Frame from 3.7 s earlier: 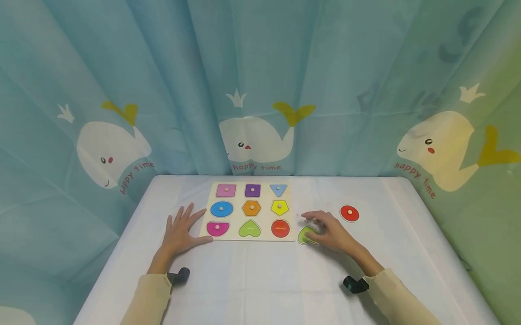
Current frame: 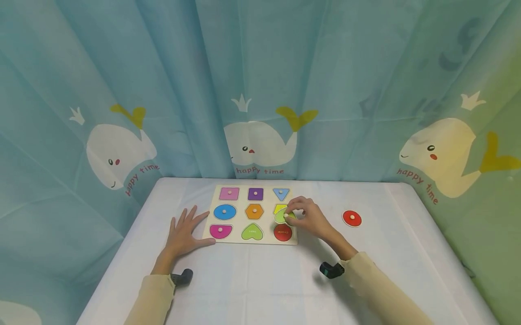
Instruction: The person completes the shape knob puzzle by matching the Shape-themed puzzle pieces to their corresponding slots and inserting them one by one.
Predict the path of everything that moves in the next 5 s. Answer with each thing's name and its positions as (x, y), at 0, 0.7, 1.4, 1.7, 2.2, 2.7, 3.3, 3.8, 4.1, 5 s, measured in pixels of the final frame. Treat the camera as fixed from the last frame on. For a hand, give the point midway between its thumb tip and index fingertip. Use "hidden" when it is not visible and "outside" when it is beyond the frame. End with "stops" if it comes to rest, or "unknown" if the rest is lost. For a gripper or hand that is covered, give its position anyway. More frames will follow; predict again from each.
green heart puzzle piece: (285, 217) (260, 223) (253, 231) stops
right hand: (285, 219) (260, 225) (252, 231) (251, 232) (251, 233) (251, 233) (252, 231) (273, 224) (292, 218) (348, 206)

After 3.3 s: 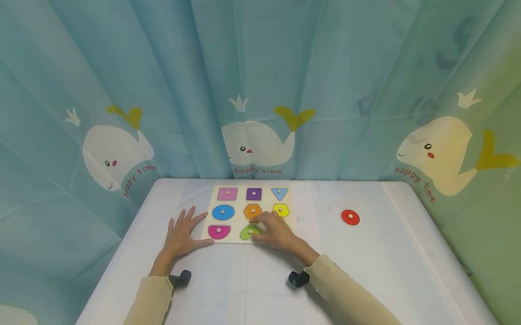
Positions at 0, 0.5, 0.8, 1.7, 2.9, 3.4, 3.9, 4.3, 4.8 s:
right hand: (251, 231) (271, 224) (291, 217) (346, 206) (353, 217) stops

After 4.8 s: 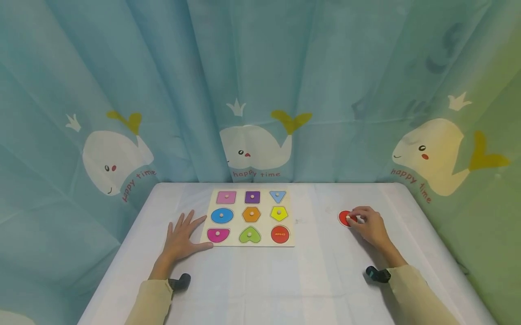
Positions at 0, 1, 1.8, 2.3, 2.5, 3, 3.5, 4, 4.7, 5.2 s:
red circle puzzle piece: (348, 218) (319, 212) (290, 219) (282, 230) (281, 232) stops
right hand: (350, 219) (320, 213) (291, 221) (282, 231) stops

